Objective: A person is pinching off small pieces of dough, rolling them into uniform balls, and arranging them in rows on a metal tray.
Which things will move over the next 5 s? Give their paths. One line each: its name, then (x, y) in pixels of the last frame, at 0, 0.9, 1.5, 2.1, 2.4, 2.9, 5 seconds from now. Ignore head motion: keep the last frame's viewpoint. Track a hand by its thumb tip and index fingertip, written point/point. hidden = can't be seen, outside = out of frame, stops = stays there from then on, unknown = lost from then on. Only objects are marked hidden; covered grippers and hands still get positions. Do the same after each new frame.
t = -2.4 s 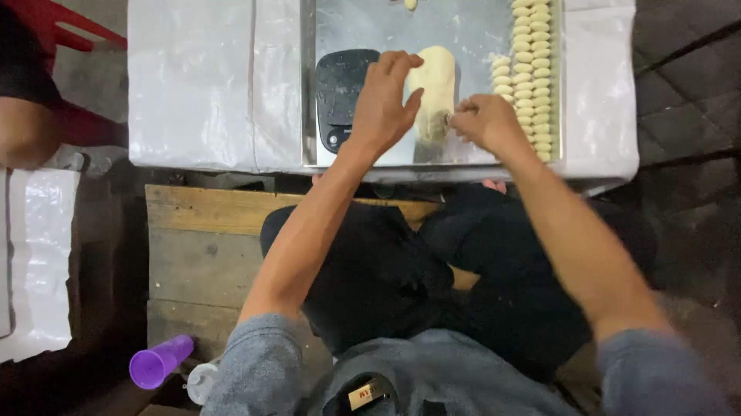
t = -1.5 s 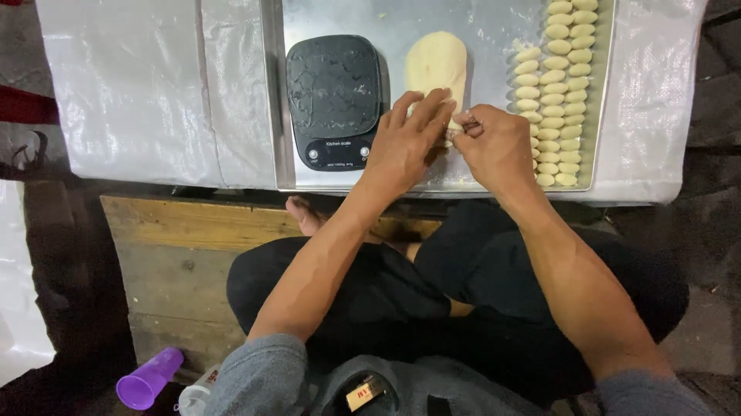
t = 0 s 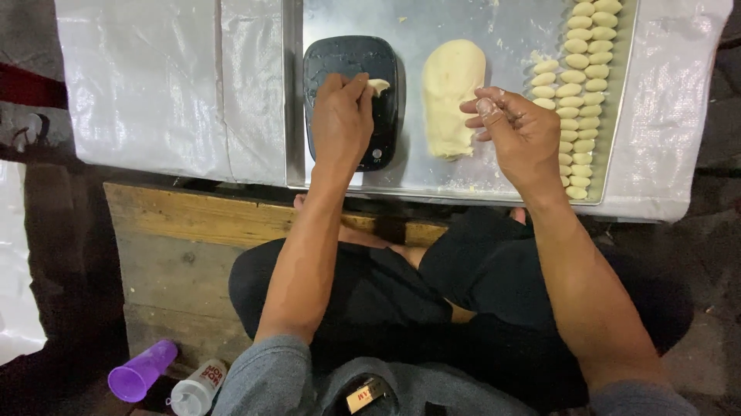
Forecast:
small pale dough piece: (377, 87) (409, 99) (451, 120) (458, 114) (456, 126) (460, 115) hidden
left hand: (367, 88)/(368, 78) (411, 105)/(406, 89) (440, 118)/(440, 108) (448, 115)/(452, 103) (442, 120)/(446, 118) (450, 118)/(456, 107) (455, 146)/(489, 138)
right hand: (483, 103)/(475, 92) (458, 122)/(462, 103) (463, 121)/(465, 111) (462, 121)/(466, 106) (462, 128)/(465, 115) (462, 122)/(469, 104) (478, 167)/(491, 81)

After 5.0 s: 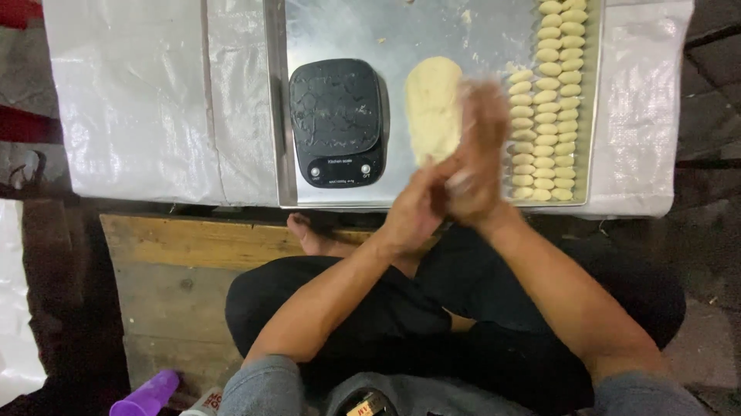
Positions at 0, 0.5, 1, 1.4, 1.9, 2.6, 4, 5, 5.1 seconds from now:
small pale dough piece: hidden hidden hidden hidden hidden hidden (437, 192) (533, 44) (532, 49)
left hand: (438, 160)/(470, 150) (402, 163)/(428, 141) (474, 166)/(495, 160) (422, 226)/(416, 165) (427, 150)/(462, 125) (441, 140)/(448, 136) (419, 148)/(461, 146) (381, 128)/(415, 105) (382, 127)/(417, 105)
right hand: (458, 180)/(464, 97) (437, 191)/(455, 106) (430, 198)/(446, 116) (432, 207)/(450, 116) (434, 207)/(450, 117) (441, 185)/(455, 105) (461, 159)/(468, 91) (539, 53)/(539, 37) (542, 57)/(539, 42)

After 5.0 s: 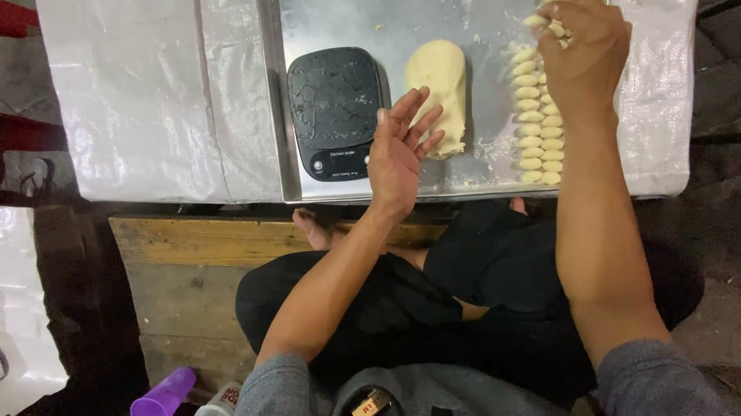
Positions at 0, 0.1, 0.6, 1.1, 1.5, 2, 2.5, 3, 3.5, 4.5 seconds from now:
small pale dough piece: (535, 21) (534, 26) (528, 36) (524, 46) stops
small pale dough piece: hidden hidden hidden hidden hidden (459, 138) (449, 105) (387, 93) (347, 101) (429, 112)
left hand: (381, 117)/(415, 92) (382, 116)/(417, 92) (387, 113)/(417, 92) (423, 153)/(428, 99) (442, 161)/(448, 107) (442, 153)/(449, 119) (444, 147)/(436, 104) (386, 103)/(383, 93) (337, 102)/(327, 86) (419, 106)/(426, 101)
right hand: (541, 31)/(541, 13) (545, 35)/(541, 19) (554, 47)/(523, 37) (449, 154)/(470, 125) (447, 151)/(471, 125) (457, 154)/(470, 121) (470, 116)/(466, 74) (473, 107)/(463, 65) (468, 100)/(459, 74) (437, 113)/(441, 96)

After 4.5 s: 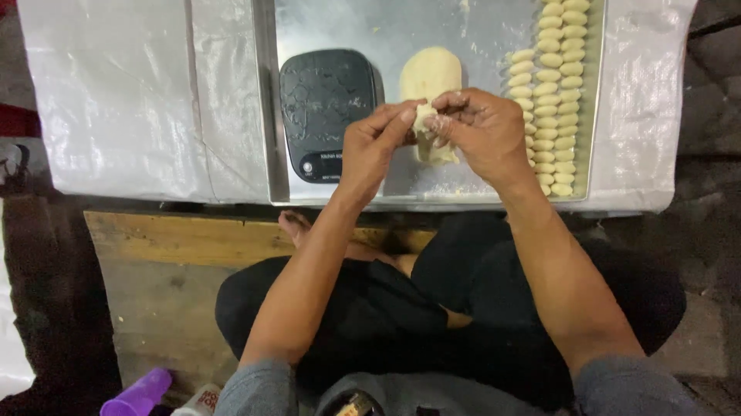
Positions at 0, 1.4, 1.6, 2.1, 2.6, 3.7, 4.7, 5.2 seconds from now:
left hand: (413, 111)/(420, 105) (436, 189)/(447, 153) (391, 160)/(399, 99) (422, 199)/(425, 187) (399, 128)/(433, 111) (409, 218)/(408, 143) (409, 147)/(433, 123) (409, 162)/(441, 133)
right hand: (431, 118)/(436, 100) (400, 134)/(403, 97) (438, 154)/(446, 63) (418, 183)/(433, 89) (415, 167)/(430, 84) (404, 207)/(394, 115) (423, 201)/(422, 95) (409, 208)/(407, 109)

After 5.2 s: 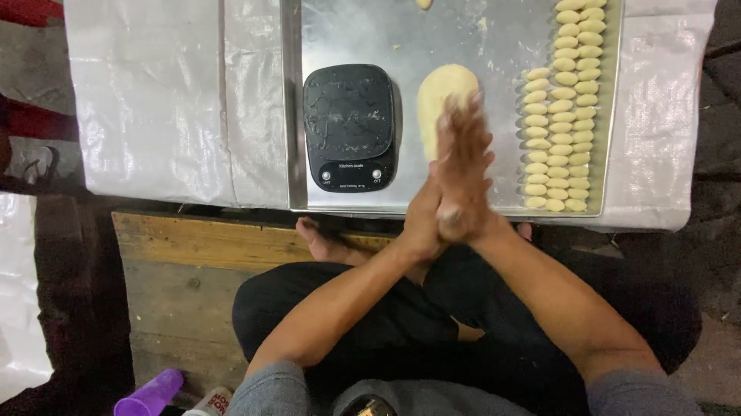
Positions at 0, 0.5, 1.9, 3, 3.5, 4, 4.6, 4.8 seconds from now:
small pale dough piece: hidden hidden hidden hidden hidden (433, 123) (541, 57) (531, 61)
left hand: (428, 175)/(459, 148) (431, 171)/(463, 164) (418, 156)/(464, 137) (419, 147)/(436, 141) (406, 141)/(411, 119) (407, 136)/(407, 108) (414, 136)/(422, 120) (416, 136)/(426, 124)
right hand: (428, 218)/(429, 125) (438, 212)/(444, 109) (452, 165)/(462, 89) (413, 181)/(427, 101) (408, 148)/(413, 122) (440, 133)/(438, 117) (551, 66)/(548, 49) (553, 67)/(540, 52)

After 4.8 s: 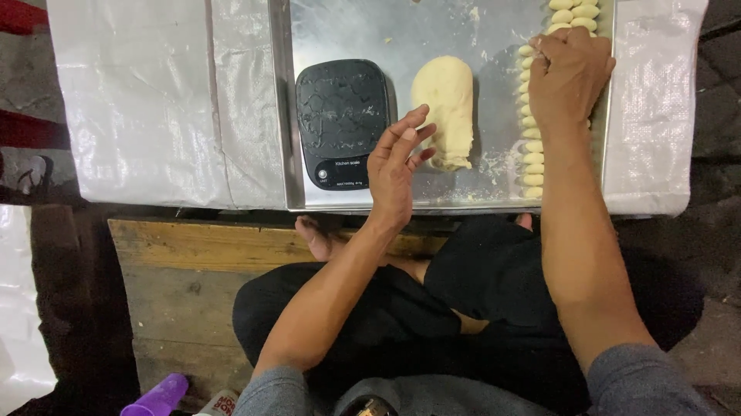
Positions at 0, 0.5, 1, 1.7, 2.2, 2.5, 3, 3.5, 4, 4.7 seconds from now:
small pale dough piece: hidden hidden hidden (468, 137) (469, 142) (469, 152) (464, 166) (428, 166) (393, 167) (457, 209)
left hand: (413, 131)/(422, 118) (415, 131)/(426, 118) (451, 157)/(443, 116) (465, 176)/(450, 123) (470, 176)/(453, 123) (474, 183)/(453, 130) (464, 185)/(468, 165) (363, 141)/(341, 109) (405, 162)/(410, 159) (454, 221)/(451, 208)
right hand: (549, 55)/(535, 40) (519, 63)/(517, 60) (453, 156)/(478, 128) (468, 147)/(465, 131) (468, 145)/(465, 130) (472, 151)/(464, 141) (540, 174)/(493, 141) (574, 195)/(531, 174) (493, 209)/(495, 185) (466, 212)/(469, 197)

